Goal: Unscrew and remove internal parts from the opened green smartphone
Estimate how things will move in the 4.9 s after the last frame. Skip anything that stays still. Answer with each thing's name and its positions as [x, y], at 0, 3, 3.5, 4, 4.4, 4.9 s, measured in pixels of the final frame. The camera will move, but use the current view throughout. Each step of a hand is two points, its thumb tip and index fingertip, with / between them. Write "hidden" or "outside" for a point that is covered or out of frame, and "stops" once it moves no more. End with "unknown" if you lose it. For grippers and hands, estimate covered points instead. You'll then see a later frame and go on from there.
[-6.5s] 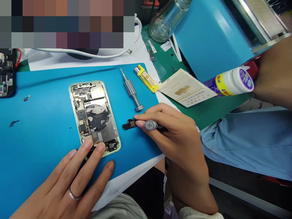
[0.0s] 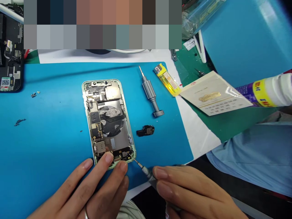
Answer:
gray precision screwdriver with black grip: hidden hidden [204, 157] [153, 141] stops

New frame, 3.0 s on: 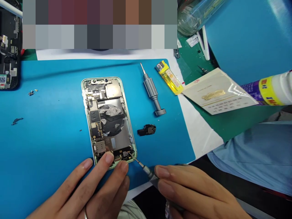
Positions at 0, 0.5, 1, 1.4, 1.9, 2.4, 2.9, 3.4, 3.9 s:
gray precision screwdriver with black grip: hidden [209, 158] [154, 141] [153, 140] stops

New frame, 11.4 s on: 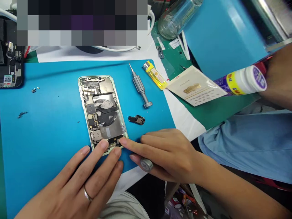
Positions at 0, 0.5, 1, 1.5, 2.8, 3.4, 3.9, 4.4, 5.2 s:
gray precision screwdriver with black grip: [147, 165] [154, 163] [153, 158] [132, 135] [126, 142] [125, 144] [125, 144] [143, 139] [137, 123]
right hand: [135, 154]/[122, 141] [139, 152]/[128, 139] [143, 161]/[133, 138] [134, 135]/[127, 133] [127, 143]/[125, 142] [125, 145]/[121, 142] [126, 145]/[120, 142] [133, 143]/[123, 126] [121, 134]/[111, 122]

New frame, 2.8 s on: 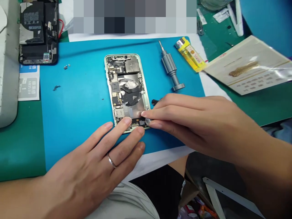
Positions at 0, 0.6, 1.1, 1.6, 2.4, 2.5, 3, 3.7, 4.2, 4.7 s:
gray precision screwdriver with black grip: [149, 122] [148, 123] [148, 124] [173, 116] [164, 102] [163, 103] [163, 102] [162, 102] [163, 103] [176, 123]
left hand: [117, 177]/[142, 147] [120, 175]/[141, 148] [121, 174]/[141, 147] [119, 173]/[141, 147] [117, 172]/[140, 146] [117, 174]/[140, 147] [118, 173]/[140, 147] [117, 172]/[140, 146] [117, 172]/[140, 146] [119, 170]/[144, 146]
right hand: [151, 121]/[146, 123] [149, 123]/[143, 122] [149, 123]/[141, 123] [160, 119]/[147, 104] [143, 114]/[133, 102] [143, 115]/[133, 102] [144, 113]/[133, 103] [144, 114]/[133, 102] [143, 114]/[132, 101] [164, 118]/[149, 114]

